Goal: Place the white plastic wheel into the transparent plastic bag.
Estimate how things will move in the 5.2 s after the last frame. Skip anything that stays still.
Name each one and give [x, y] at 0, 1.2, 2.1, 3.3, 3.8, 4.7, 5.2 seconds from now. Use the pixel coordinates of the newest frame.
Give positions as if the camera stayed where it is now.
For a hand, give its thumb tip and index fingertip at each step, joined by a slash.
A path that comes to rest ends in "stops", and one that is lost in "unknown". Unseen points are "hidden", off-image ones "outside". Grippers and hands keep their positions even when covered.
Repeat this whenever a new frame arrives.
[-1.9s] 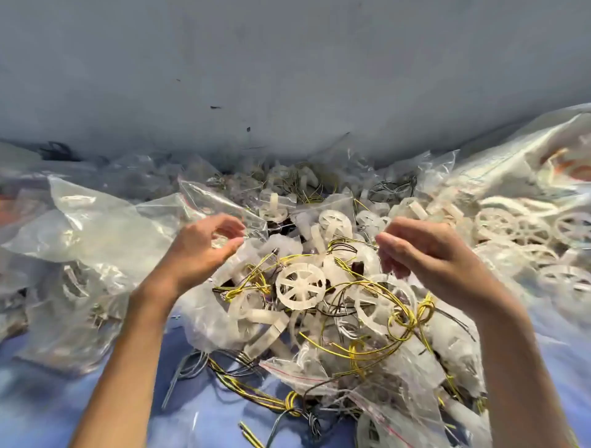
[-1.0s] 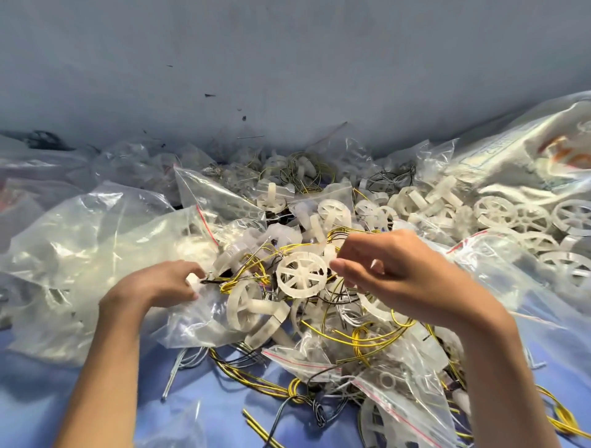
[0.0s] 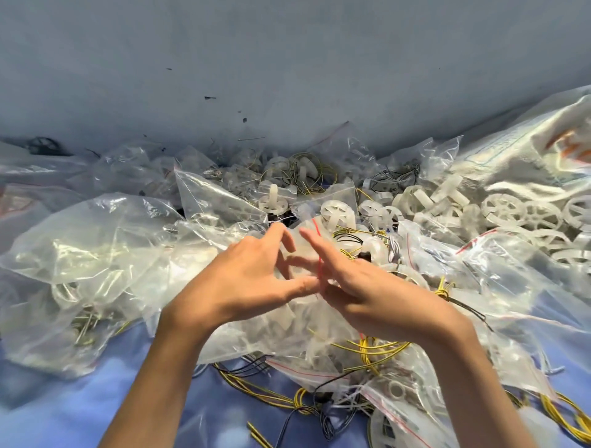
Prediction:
transparent zip bag with red seal: [245, 296] [228, 301] [270, 271] [276, 273] [286, 279] [291, 293] [275, 236]
thick white plastic wheel: hidden [307, 270] [328, 253] [334, 270] [344, 270] [342, 258] [283, 261]
left hand: [326, 283]/[299, 255] [255, 262]/[267, 232] [302, 245]/[326, 226] [320, 251]/[335, 234] [312, 244]/[326, 229] [324, 237]/[345, 223] [240, 187]/[259, 156]
right hand: [313, 284]/[291, 231] [304, 279]/[314, 269] [318, 274]/[323, 243] [321, 288]/[334, 242] [351, 280]/[310, 218] [322, 266]/[339, 266] [370, 223]/[343, 211]

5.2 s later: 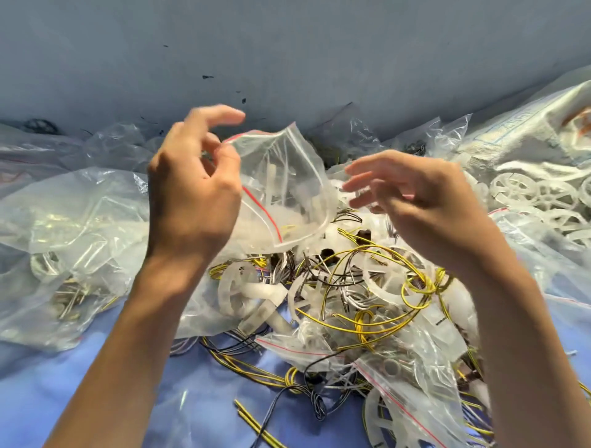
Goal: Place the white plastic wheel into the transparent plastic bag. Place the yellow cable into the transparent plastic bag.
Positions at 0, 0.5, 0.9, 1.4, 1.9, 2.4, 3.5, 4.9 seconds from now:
transparent zip bag with red seal: [263, 199] [283, 223] [290, 228] [295, 232] [301, 228] [305, 210] [260, 257] [266, 310]
thick white plastic wheel: [272, 226] [311, 244] [317, 247] [325, 251] [324, 254] hidden [239, 275] hidden
white spoked plastic wheel: [392, 278] [392, 278] [400, 272] [397, 157] [342, 228] [313, 237] hidden hidden
knotted yellow cable: [402, 296] [402, 296] [402, 296] [402, 296] [402, 296] [402, 296] [402, 296] [391, 261]
left hand: [223, 140]/[244, 106] [275, 185]/[308, 187] [302, 201]/[313, 185] [302, 219]/[322, 185] [298, 204]/[324, 163] [307, 186]/[316, 133] [267, 263]/[241, 178] [355, 247]/[327, 238]
right hand: [369, 187]/[339, 173] [376, 221]/[373, 211] [392, 251]/[394, 239] [400, 139]/[411, 148] [325, 237]/[306, 218] [298, 269]/[300, 251] [323, 227]/[315, 234] [398, 198]/[387, 199]

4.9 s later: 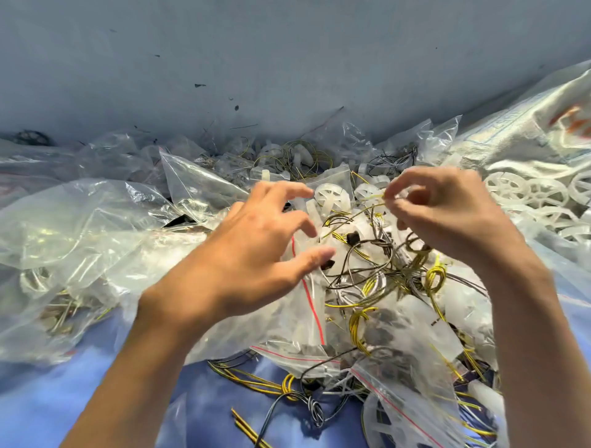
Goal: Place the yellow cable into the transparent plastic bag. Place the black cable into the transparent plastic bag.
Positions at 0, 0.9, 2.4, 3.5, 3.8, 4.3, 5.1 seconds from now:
transparent zip bag with red seal: [263, 314] [263, 314] [263, 314] [282, 323] [282, 334] [266, 327] [259, 333]
thick white plastic wheel: hidden [236, 325] [236, 325] [280, 369] [279, 374] [268, 369] [262, 374]
white spoked plastic wheel: hidden hidden hidden [247, 409] [250, 416] [240, 409] [231, 417]
knotted yellow cable: [383, 263] [353, 188] [323, 215] [306, 301] [297, 302] [260, 349] [239, 360]
left hand: [347, 250]/[320, 242] [314, 212]/[319, 238] [302, 233]/[295, 226] [292, 215]/[303, 208] [317, 239]/[321, 241] [310, 217]/[318, 214] [309, 222]/[298, 248]
right hand: [389, 200]/[378, 201] [383, 156]/[379, 185] [365, 196]/[345, 200] [333, 262]/[326, 266] [334, 254]/[320, 263] [312, 292]/[295, 282] [383, 212]/[374, 206]

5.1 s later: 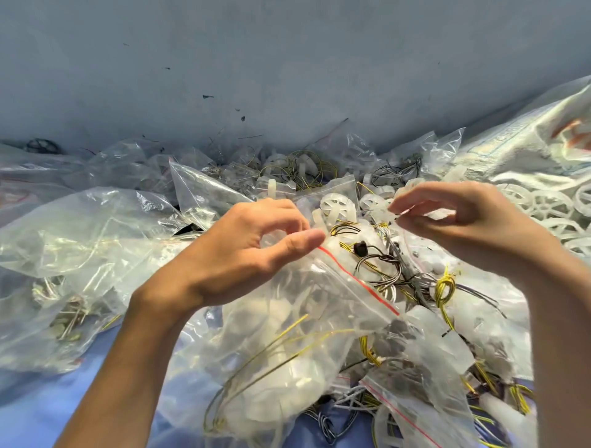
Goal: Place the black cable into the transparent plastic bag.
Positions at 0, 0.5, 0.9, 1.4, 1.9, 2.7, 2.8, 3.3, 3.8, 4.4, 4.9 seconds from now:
transparent zip bag with red seal: [277, 342] [283, 359] [288, 358] [286, 347] [286, 347] [286, 347] [286, 347] [286, 347] [280, 353] [285, 350] [279, 349]
thick white plastic wheel: [282, 383] [292, 389] [296, 386] [287, 384] [287, 384] [287, 384] [287, 384] [287, 384] [283, 386] [286, 392] [283, 397]
knotted yellow cable: [259, 369] [273, 373] [274, 372] [262, 371] [262, 371] [262, 371] [262, 371] [262, 371] [261, 370] [266, 373] [251, 369]
knotted black cable: [380, 268] [377, 272] [374, 260] [356, 212] [333, 225] [315, 176] [313, 174] [325, 202] [337, 238] [275, 307] [270, 340]
left hand: [325, 232]/[311, 257] [327, 297]/[316, 296] [359, 256]/[330, 271] [349, 218]/[365, 190] [295, 228]/[321, 230] [314, 184]/[330, 197] [309, 183]/[328, 194] [328, 209]/[330, 173] [329, 246]/[323, 259] [341, 226]/[337, 244] [343, 262]/[343, 245]
right hand: [393, 223]/[384, 216] [385, 274]/[373, 250] [373, 240]/[378, 241] [342, 227]/[349, 203] [349, 229]/[341, 228] [334, 199]/[329, 207] [336, 191]/[332, 185] [339, 211]/[343, 230] [356, 212]/[352, 211] [301, 267]/[285, 267] [298, 295]/[298, 303]

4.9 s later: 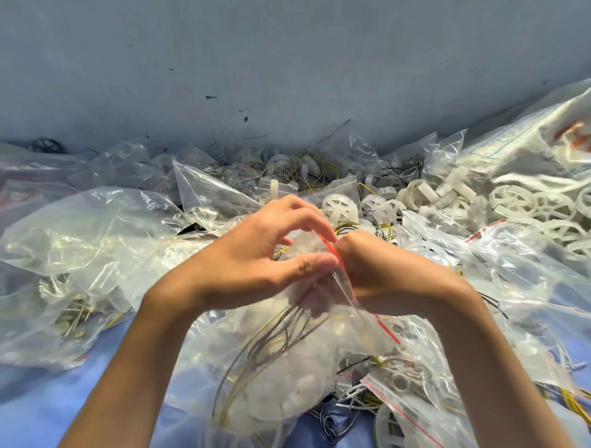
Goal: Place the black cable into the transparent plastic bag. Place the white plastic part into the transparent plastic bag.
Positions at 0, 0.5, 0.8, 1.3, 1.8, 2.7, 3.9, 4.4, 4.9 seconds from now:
transparent zip bag with red seal: [282, 346] [281, 341] [280, 346] [280, 353] [274, 359] [261, 380] [282, 352] [277, 361] [281, 365]
thick white plastic wheel: [286, 393] [286, 389] [289, 389] [291, 390] [286, 392] [280, 403] hidden hidden hidden
knotted yellow cable: [254, 365] [256, 366] [264, 361] [270, 361] [266, 365] [266, 389] [279, 361] [276, 370] [283, 371]
knotted black cable: [272, 337] [249, 355] [247, 354] [245, 354] [240, 363] [228, 373] [241, 363] [236, 366] [237, 368]
knotted gray cable: hidden hidden [396, 256] [396, 256] [396, 256] [396, 256] [396, 256] [348, 257] [350, 253]
left hand: [345, 261]/[346, 244] [327, 224]/[324, 230] [320, 240]/[310, 250] [322, 258]/[305, 267] [312, 260]/[287, 273] [274, 335]/[279, 331] [305, 295]/[312, 271] [284, 312]/[297, 288] [333, 298]/[322, 281]
right hand: [301, 295]/[300, 302] [316, 299]/[310, 303] [388, 265]/[404, 254] [412, 270]/[415, 268] [359, 289]/[344, 291] [322, 304]/[284, 290] [374, 282]/[368, 270] [368, 258]/[342, 247] [373, 243]/[350, 245]

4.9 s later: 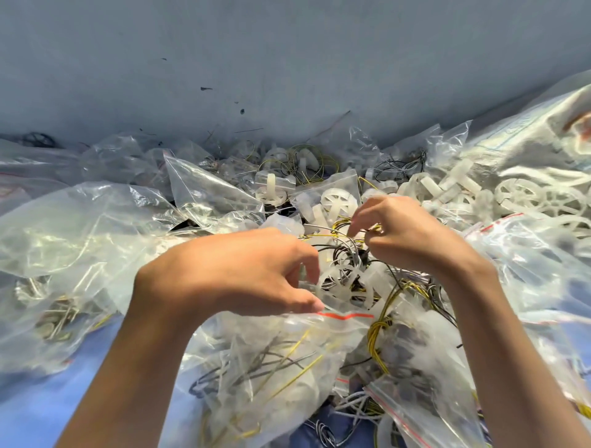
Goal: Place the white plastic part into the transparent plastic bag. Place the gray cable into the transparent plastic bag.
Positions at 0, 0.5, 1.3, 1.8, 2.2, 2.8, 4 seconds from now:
transparent zip bag with red seal: [272, 374] [265, 373] [272, 359] stops
knotted gray cable: [349, 251] [341, 261] [365, 200] [342, 219] [329, 199] [316, 205] [316, 201]
left hand: [330, 301]/[318, 282] [329, 298]/[319, 282] [326, 264]/[321, 249] [320, 205]/[332, 222] [297, 198]/[297, 228] [324, 209]/[294, 235] [332, 226]/[315, 196]
right hand: [374, 240]/[349, 242] [338, 250]/[373, 263] [365, 195]/[355, 177] [334, 212]/[330, 198] [368, 193]/[367, 210] [354, 186]/[340, 196] [340, 204]/[324, 179]

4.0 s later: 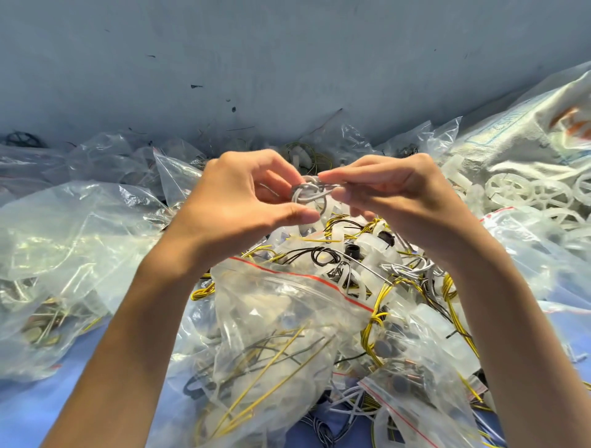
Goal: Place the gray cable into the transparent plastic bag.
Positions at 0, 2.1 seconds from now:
knotted gray cable: [310, 196] [257, 349]
left hand: [327, 220]/[309, 191] [324, 267]/[316, 270]
right hand: [334, 198]/[317, 173] [318, 295]/[304, 302]

